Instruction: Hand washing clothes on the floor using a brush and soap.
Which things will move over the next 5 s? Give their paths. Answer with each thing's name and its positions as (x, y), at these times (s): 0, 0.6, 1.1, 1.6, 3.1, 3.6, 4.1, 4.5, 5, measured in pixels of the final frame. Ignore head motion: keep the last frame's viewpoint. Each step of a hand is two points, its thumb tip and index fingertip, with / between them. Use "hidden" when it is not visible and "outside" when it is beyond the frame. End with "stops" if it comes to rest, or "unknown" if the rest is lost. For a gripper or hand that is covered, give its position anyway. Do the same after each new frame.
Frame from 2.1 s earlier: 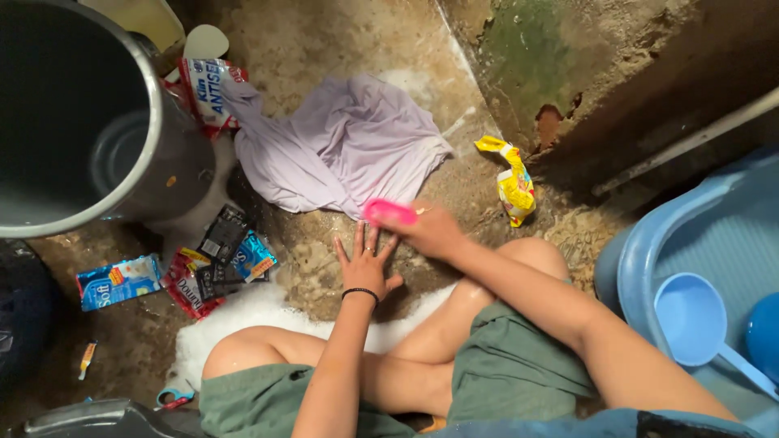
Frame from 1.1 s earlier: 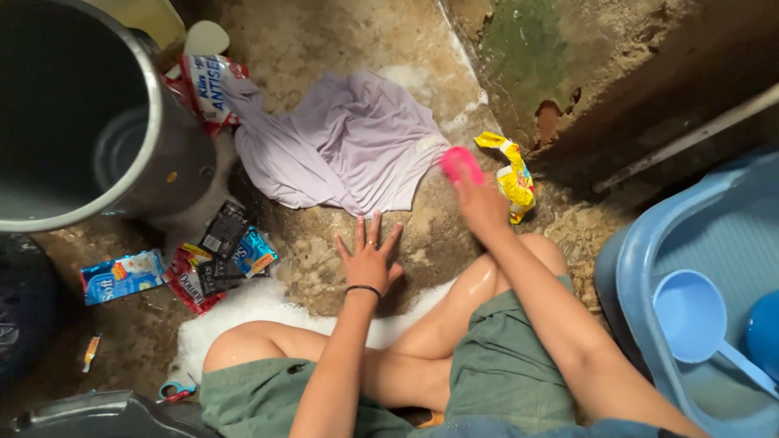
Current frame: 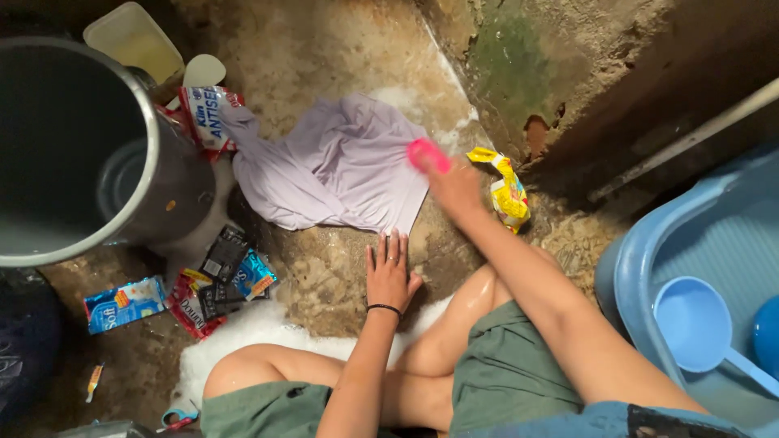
light lilac garment: (335, 165) (338, 167) (336, 168) (342, 176) (337, 184) (337, 186) (340, 176) (346, 172) (353, 170)
pink scrub brush: (428, 157) (442, 139) (444, 164) (437, 156) (394, 179) (407, 181) (452, 184) (473, 197) (411, 201)
left hand: (412, 275)/(401, 233) (406, 269)/(400, 233) (397, 233)/(401, 224) (379, 235)/(379, 234) (400, 295)/(385, 250) (399, 302)/(386, 256) (391, 228)/(382, 216) (389, 225)/(376, 217) (417, 271)/(401, 239)
right hand: (433, 180)/(425, 153) (442, 147)/(449, 119) (438, 158)/(440, 165) (434, 148)/(427, 151) (410, 190)/(395, 166) (403, 182)/(388, 158) (452, 174)/(452, 158) (478, 184)/(474, 174) (428, 213)/(434, 188)

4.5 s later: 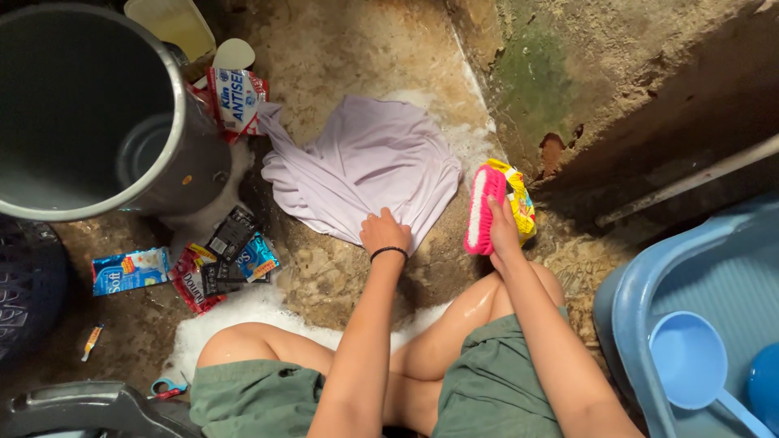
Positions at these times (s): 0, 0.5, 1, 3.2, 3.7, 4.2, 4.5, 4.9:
light lilac garment: (363, 170) (370, 169) (365, 174) (443, 97) (400, 234) (395, 310) (394, 303) (405, 287)
pink scrub brush: (484, 209) (423, 207) (440, 182) (525, 249) stops
left hand: (398, 227)/(386, 218) (420, 276)/(409, 242) (414, 286)/(408, 247) (437, 179)/(426, 150) (415, 203)/(405, 170) (407, 285)/(357, 164) (431, 294)/(403, 213) (423, 235)/(410, 214)
right hand: (491, 198)/(487, 187) (438, 219)/(447, 196) (421, 209)/(415, 197) unknown

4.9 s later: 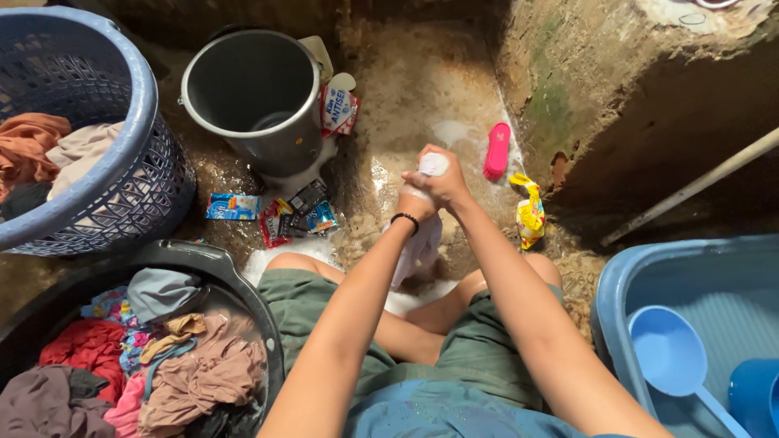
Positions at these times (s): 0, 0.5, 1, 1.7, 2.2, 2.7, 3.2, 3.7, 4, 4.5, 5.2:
light lilac garment: (422, 219) (425, 193) (407, 159) (420, 183) (442, 156) (437, 154) (423, 158) (398, 138) (387, 132) stops
left hand: (443, 193)/(436, 179) (439, 183)/(426, 177) (436, 135)/(424, 145) (441, 181)/(418, 157) (449, 197)/(440, 148) (438, 190)/(434, 181) (432, 182)/(431, 181) (431, 160)/(423, 160) (427, 159)/(416, 159) (433, 151)/(414, 148) (432, 155)/(412, 149)
right hand: (404, 177)/(419, 166) (421, 163)/(432, 150) (420, 163)/(415, 159) (426, 168)/(415, 166) (413, 162)/(421, 155) (405, 161)/(419, 166) (409, 225)/(420, 164) (394, 203)/(400, 183) (397, 204)/(398, 189) (403, 186)/(399, 177) (399, 191)/(398, 196)

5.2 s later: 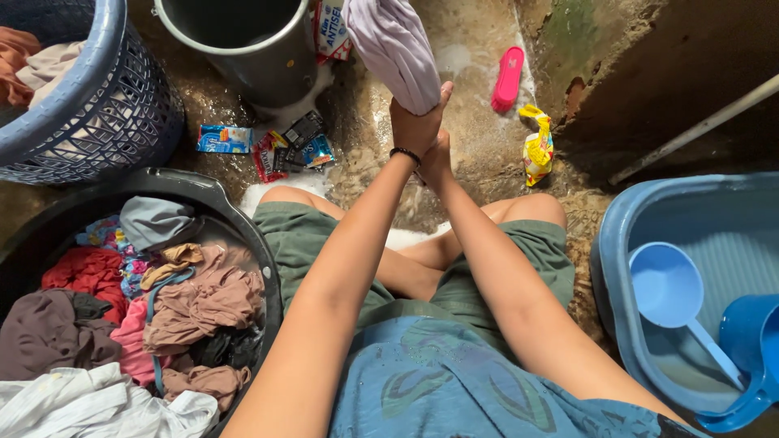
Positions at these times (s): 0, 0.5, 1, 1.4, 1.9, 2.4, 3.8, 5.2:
light lilac garment: (397, 58) (389, 57) (381, 81) (396, 87) (401, 82) (394, 74) (325, 95) outside
left hand: (452, 87)/(427, 81) (446, 81)/(422, 79) (441, 83)/(411, 86) (449, 102)/(427, 106) (457, 96)/(439, 98) (454, 86)/(416, 79) (232, 164)/(185, 145) (114, 343)/(90, 340)
right hand: (411, 133)/(410, 138) (412, 158)/(409, 149) (465, 170)/(400, 157) (454, 155)/(428, 128) (408, 135)/(413, 109) (397, 138)/(402, 107) (290, 40)/(295, 34) (224, 302)/(209, 294)

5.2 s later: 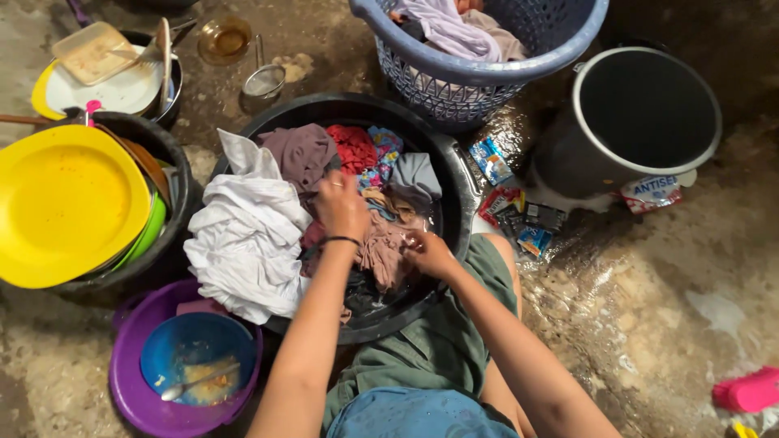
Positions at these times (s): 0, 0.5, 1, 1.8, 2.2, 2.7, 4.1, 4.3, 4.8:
dark mauve camisole: (298, 152) (344, 175) (434, 213) (413, 241) (402, 226) (410, 221) (426, 153) (421, 167) (655, 223)
left hand: (358, 199)/(356, 184) (394, 164)/(392, 182) (419, 223)/(400, 197) (408, 244)/(404, 222) (403, 245)/(401, 232) (405, 255)/(402, 225) (416, 167)/(412, 157) (418, 166)/(428, 162) (619, 203)/(644, 200)
right hand: (409, 250)/(408, 233) (403, 244)/(411, 213) (450, 202)/(444, 188) (414, 249)/(419, 229) (416, 227)/(419, 213) (415, 249)/(421, 222) (500, 136)/(469, 125) (482, 159)/(456, 150) (757, 276)/(730, 238)

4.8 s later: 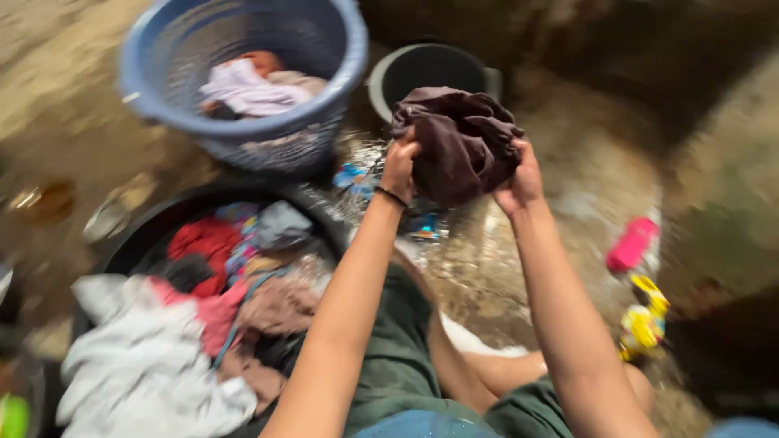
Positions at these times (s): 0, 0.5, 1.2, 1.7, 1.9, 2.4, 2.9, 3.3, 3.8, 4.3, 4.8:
yellow soap packet: (643, 321) (643, 321) (643, 321) (643, 321) (643, 321) (643, 321) (643, 321) (643, 321) (648, 303) (618, 293) (586, 295)
dark mauve camisole: (458, 141) (554, 266) (576, 259) (563, 259) (565, 237) (567, 230) (654, 131) (582, 186) (538, 225) stops
left hand: (416, 141)/(429, 129) (522, 240)/(513, 233) (585, 219)/(586, 217) (573, 241)/(577, 212) (555, 185)/(576, 169) (541, 153)/(551, 147) (637, 17)/outside (518, 189)/(526, 177) (480, 285)/(482, 260) (509, 301)/(493, 243) (511, 298)/(494, 242)
right hand: (511, 138)/(484, 123) (618, 240)/(621, 242) (633, 229)/(626, 225) (603, 250)/(611, 245) (600, 253)/(618, 228) (699, 206)/(676, 196) outside (662, 253)/(649, 241) (624, 314)/(663, 319) (587, 292)/(603, 288) (538, 267)/(540, 271)

